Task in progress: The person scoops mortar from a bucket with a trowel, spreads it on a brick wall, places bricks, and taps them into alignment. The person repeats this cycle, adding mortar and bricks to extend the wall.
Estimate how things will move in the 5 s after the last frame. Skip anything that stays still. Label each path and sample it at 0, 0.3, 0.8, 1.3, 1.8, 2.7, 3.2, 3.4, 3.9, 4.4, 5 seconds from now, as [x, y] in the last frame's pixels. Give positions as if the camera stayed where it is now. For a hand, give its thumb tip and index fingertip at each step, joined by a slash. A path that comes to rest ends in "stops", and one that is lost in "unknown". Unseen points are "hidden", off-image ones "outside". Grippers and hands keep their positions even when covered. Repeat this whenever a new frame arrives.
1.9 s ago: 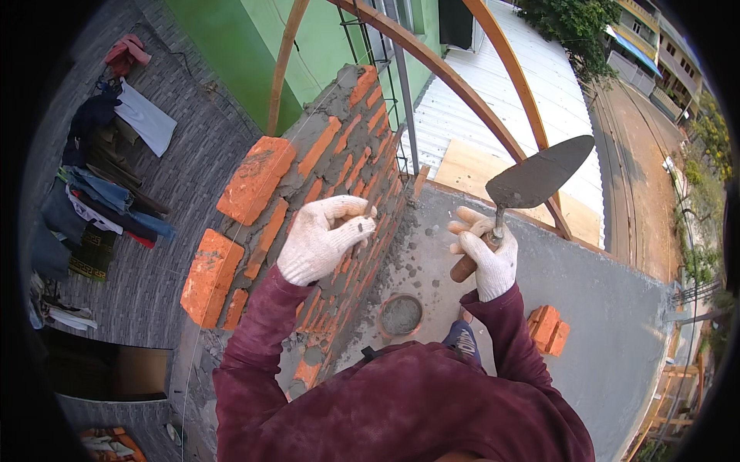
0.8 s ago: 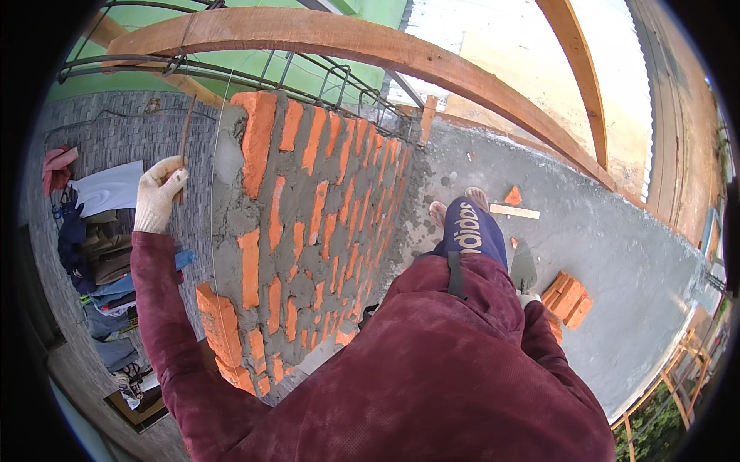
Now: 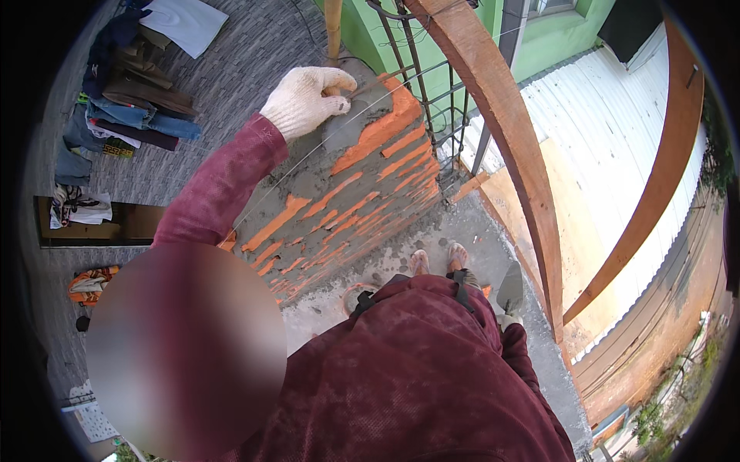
steel trowel with wooden handle: [510, 295] [501, 288] [503, 277] [503, 269] [454, 113] [357, 92] [337, 65] [382, 248] [373, 286] [385, 292] [378, 302]
left hand: [345, 103]/[348, 88] [352, 103]/[352, 92] [347, 108]/[356, 99] [341, 115]/[348, 109] [277, 109]/[281, 88] [359, 292]/[366, 288] [371, 330]/[371, 327] [400, 355]/[392, 353] [437, 361]/[418, 363] [432, 369]/[422, 367] [422, 369]/[411, 366]
right hand: [496, 317]/[499, 317] [492, 311]/[496, 311] [494, 302]/[496, 302] [495, 297]/[498, 297] [485, 226]/[489, 178] [404, 147]/[406, 124] [388, 157]/[376, 119] [431, 283]/[423, 265] [388, 281]/[387, 277] [398, 298]/[397, 294] [397, 306]/[395, 302]

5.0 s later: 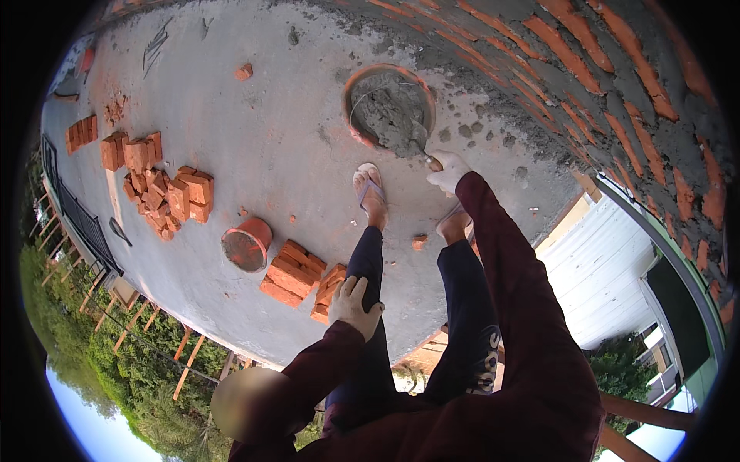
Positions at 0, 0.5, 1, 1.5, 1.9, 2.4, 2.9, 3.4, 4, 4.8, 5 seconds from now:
steel trowel with wooden handle: [407, 141] [674, 414] hidden hidden hidden hidden hidden hidden hidden hidden hidden
left hand: [378, 305]/[361, 278] [367, 256]/[353, 226] [387, 193]/[371, 172] [373, 159]/[361, 149] [438, 120]/[436, 116] [404, 130]/[404, 123] [415, 124]/[414, 115] [433, 132]/[427, 128] [419, 120]/[422, 115] [389, 147]/[387, 133] [416, 181]/[410, 157]
right hand: [428, 180]/[428, 170] [632, 460]/[640, 447] unknown

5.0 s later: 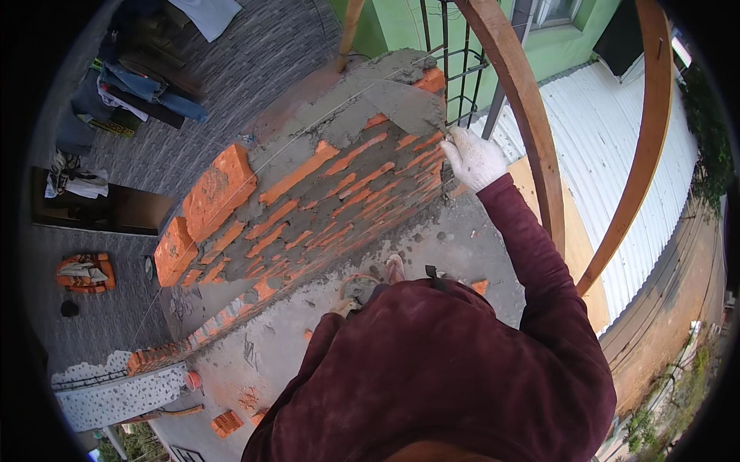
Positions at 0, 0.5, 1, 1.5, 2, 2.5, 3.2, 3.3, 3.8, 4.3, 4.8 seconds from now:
steel trowel with wooden handle: [416, 112] [391, 140] [321, 242] [349, 260] [398, 278] [366, 356] [311, 302] [317, 273] [474, 173] [495, 216] [460, 181]
orange clay brick: hidden hidden hidden [414, 404] [409, 405] [394, 393] [301, 362] [297, 345] [269, 90] [313, 106] [321, 109]
left hand: [356, 308]/[355, 303] [378, 360]/[374, 355] [403, 370]/[401, 367] [470, 394]/[468, 398] [420, 390]/[422, 413] [409, 403]/[405, 389] [332, 373]/[289, 333] [329, 356]/[275, 306] [268, 114]/[257, 51] [316, 134]/[314, 65] [331, 140]/[316, 70]
right hand: [444, 145]/[454, 138] [402, 181]/[399, 184] [344, 273]/[349, 263] [373, 265]/[370, 256] [420, 280]/[418, 276] [385, 366]/[386, 361] [323, 366]/[329, 335] [330, 352]/[334, 308] [464, 232]/[462, 223] [471, 262]/[475, 259] [447, 240]/[449, 234]

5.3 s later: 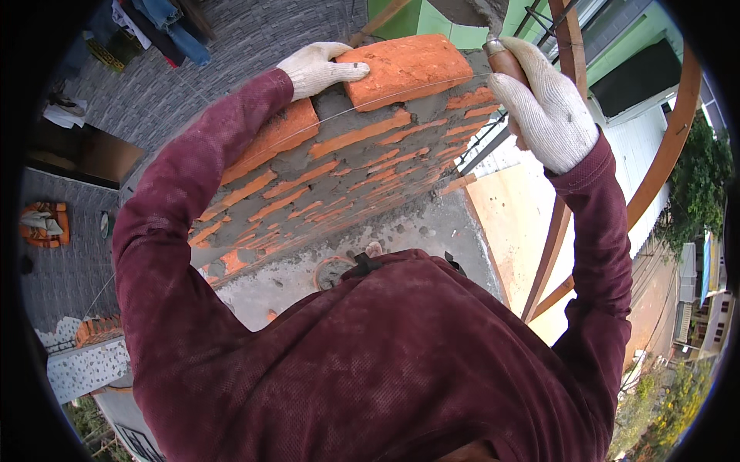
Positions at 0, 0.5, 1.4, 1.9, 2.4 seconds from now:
steel trowel with wooden handle: [476, 12] [434, 7] hidden hidden hidden
left hand: [371, 70]/[354, 55] [375, 74]/[358, 60] [380, 74]/[365, 61] [378, 79]/[363, 71] [374, 77]/[358, 70]
right hand: [495, 76]/[502, 51] [442, 29]/[430, 9] unknown

